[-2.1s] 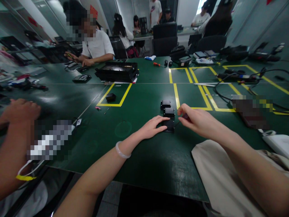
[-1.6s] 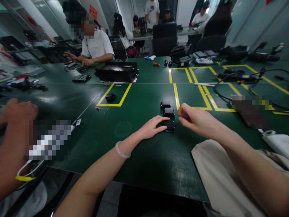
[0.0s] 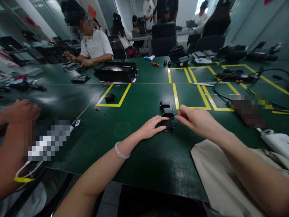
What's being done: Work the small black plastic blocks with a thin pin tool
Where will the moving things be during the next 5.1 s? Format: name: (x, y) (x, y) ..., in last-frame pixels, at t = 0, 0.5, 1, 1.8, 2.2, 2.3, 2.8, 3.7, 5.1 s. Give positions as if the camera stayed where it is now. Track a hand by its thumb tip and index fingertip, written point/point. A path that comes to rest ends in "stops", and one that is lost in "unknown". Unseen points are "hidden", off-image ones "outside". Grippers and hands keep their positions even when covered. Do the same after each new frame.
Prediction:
right hand: (177, 118)/(181, 118) (178, 118)/(180, 118) (179, 119)/(180, 118) (177, 117)/(182, 119) (179, 115)/(179, 114) (179, 115)/(178, 113) (179, 114)/(177, 112) (178, 116)/(177, 114) (178, 115)/(179, 115)

